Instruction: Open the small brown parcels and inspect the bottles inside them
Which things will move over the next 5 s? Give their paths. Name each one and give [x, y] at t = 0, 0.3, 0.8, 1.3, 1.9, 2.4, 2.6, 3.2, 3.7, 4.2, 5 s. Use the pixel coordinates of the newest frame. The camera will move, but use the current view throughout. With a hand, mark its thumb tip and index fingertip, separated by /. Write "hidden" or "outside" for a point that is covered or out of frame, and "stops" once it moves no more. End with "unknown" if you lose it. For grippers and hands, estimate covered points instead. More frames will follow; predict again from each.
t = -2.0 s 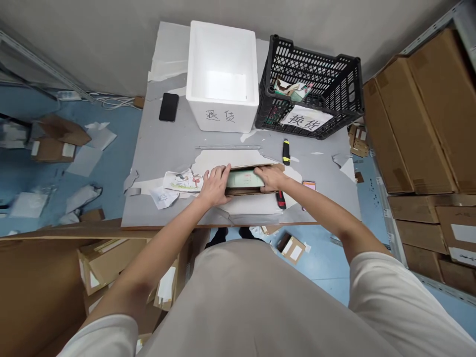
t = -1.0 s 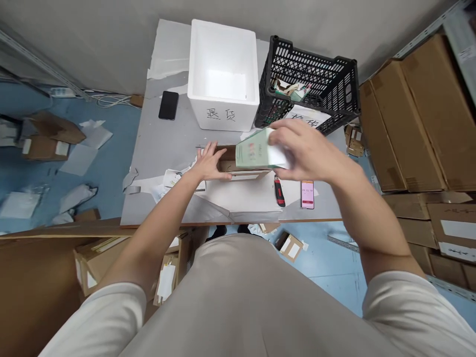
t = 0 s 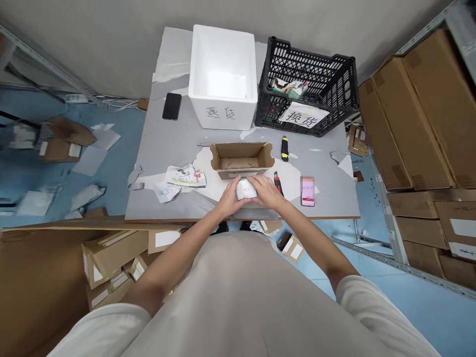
green and white product box: [246, 189] [251, 192] [251, 194] [246, 198] [250, 201] [259, 213] stops
light blue bottle: hidden hidden [250, 188] [246, 192] [271, 184] [263, 153] [253, 141] [256, 171] [254, 155] [254, 159] [251, 156]
left hand: [249, 198]/[242, 176] [242, 194]/[243, 183] [251, 204]/[245, 184] [248, 206]/[244, 185] [254, 211]/[243, 181] [259, 195]/[245, 164] [257, 181]/[244, 147] [246, 203]/[251, 171] [244, 192]/[239, 178] [234, 185]/[254, 185] [234, 189]/[241, 179]
right hand: [249, 201]/[245, 179] [255, 200]/[252, 186] [262, 208]/[255, 201] [249, 202]/[249, 187] [284, 191]/[281, 166] [276, 185]/[295, 170] [253, 194]/[272, 175] [273, 134]/[270, 130] [281, 115]/[273, 116] [268, 129]/[268, 122] [274, 132]/[268, 113]

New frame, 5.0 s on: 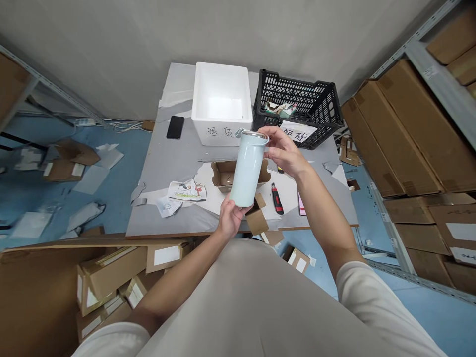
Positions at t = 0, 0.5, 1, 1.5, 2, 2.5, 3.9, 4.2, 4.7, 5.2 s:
green and white product box: [254, 216] [254, 216] [254, 216] [254, 216] [247, 221] [242, 217] [242, 213] [243, 212] [252, 211] [250, 201]
light blue bottle: [248, 170] [249, 175] [244, 174] [258, 164] [257, 199] [262, 197] [246, 206] [247, 206] [250, 204] hidden
left hand: [234, 199]/[240, 191] [234, 199]/[252, 200] [230, 196]/[249, 203] [220, 195]/[238, 203] [256, 219]/[242, 195] [248, 217]/[240, 199] [251, 218]/[242, 201] [250, 218]/[241, 195] [244, 235]/[247, 203] [246, 205]/[243, 196]
right hand: [266, 149]/[261, 134] [260, 138]/[257, 142] [255, 153]/[250, 141] [275, 148]/[271, 130] [267, 209]/[269, 194] [273, 204]/[277, 188] [249, 216]/[245, 208] [247, 220]/[245, 204] [267, 216]/[261, 203] [256, 204]/[256, 191]

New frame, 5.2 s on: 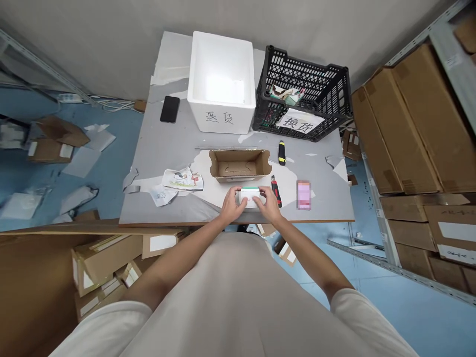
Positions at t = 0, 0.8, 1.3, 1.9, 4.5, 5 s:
brown cardboard parcel with side flaps: [239, 165] [239, 165] [239, 165] [239, 165] [242, 178] [241, 179]
green and white product box: [250, 196] [263, 175] [329, 72] [296, 102] [302, 99] [302, 99]
red and black utility knife: [276, 190] [276, 190] [276, 190] [276, 190] [275, 181] [267, 162]
left hand: [245, 198]/[241, 188] [224, 187]/[218, 169] [220, 181]/[217, 173] [221, 182]/[216, 173] [229, 183]/[217, 174] [234, 193]/[239, 184]
right hand: [255, 198]/[256, 184] [268, 186]/[268, 158] [327, 69]/[353, 46] [294, 108]/[304, 96] [267, 183]/[272, 182] [271, 175]/[269, 160]

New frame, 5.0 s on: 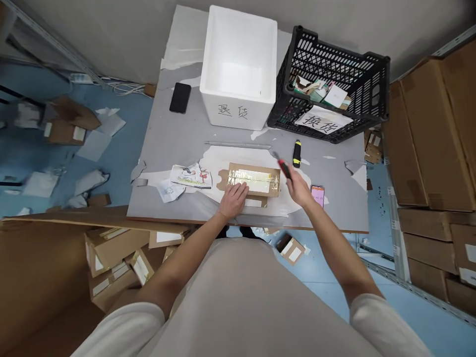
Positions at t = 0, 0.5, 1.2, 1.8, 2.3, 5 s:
red and black utility knife: [284, 168] [249, 178] [297, 185] [289, 190] [290, 195] [290, 195]
left hand: [244, 197]/[250, 188] [244, 201]/[249, 188] [241, 198]/[249, 187] [246, 197]/[249, 188] [196, 181]/[171, 176] [327, 250]/[322, 228]
right hand: [287, 182]/[286, 165] [260, 182]/[243, 178] [313, 191]/[295, 184] [290, 203]/[290, 192] [266, 184]/[278, 173] [345, 238]/[352, 224]

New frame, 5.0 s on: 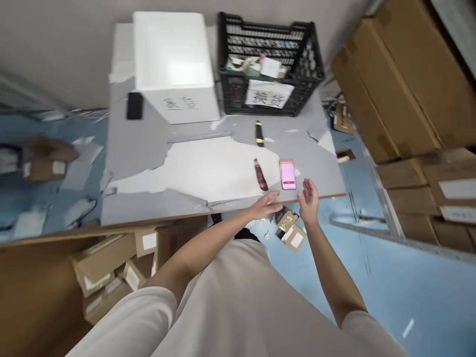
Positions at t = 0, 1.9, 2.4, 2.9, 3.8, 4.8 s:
taped brown parcel with white label: hidden [59, 296] [22, 340] [167, 195] [218, 172] [214, 172]
left hand: [281, 208]/[282, 192] [37, 334]/[64, 306] outside/[28, 354] [128, 207]/[147, 195] [200, 193]/[200, 179] [199, 190]/[196, 177]
right hand: [298, 193]/[307, 180] [60, 274]/[58, 261] [18, 318]/[41, 272] [187, 185]/[198, 163] [238, 192]/[241, 175] [243, 170]/[239, 171]

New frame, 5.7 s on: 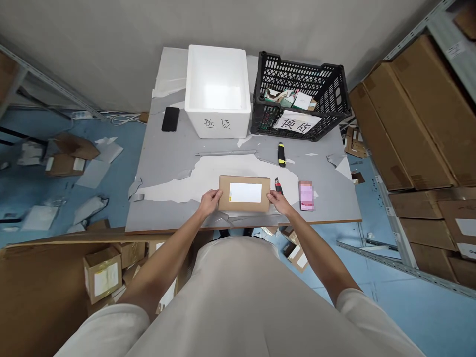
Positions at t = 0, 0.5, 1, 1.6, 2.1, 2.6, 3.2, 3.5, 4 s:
red and black utility knife: [278, 186] [278, 186] [278, 186] [278, 186] [279, 190] [279, 167] [240, 187] [239, 187] [249, 187]
left hand: [221, 192]/[222, 197] [220, 194]/[224, 194] [223, 205]/[224, 200] [224, 186]/[221, 196] [217, 192]/[217, 190] [238, 210]/[242, 199] [235, 208]/[242, 198] stops
right hand: [267, 195]/[264, 193] [268, 192]/[263, 194] [265, 206]/[263, 199] [266, 189]/[265, 196] [276, 192]/[281, 189] [280, 178]/[279, 166] [248, 192]/[234, 185] [247, 192]/[232, 186] [257, 192]/[244, 188]

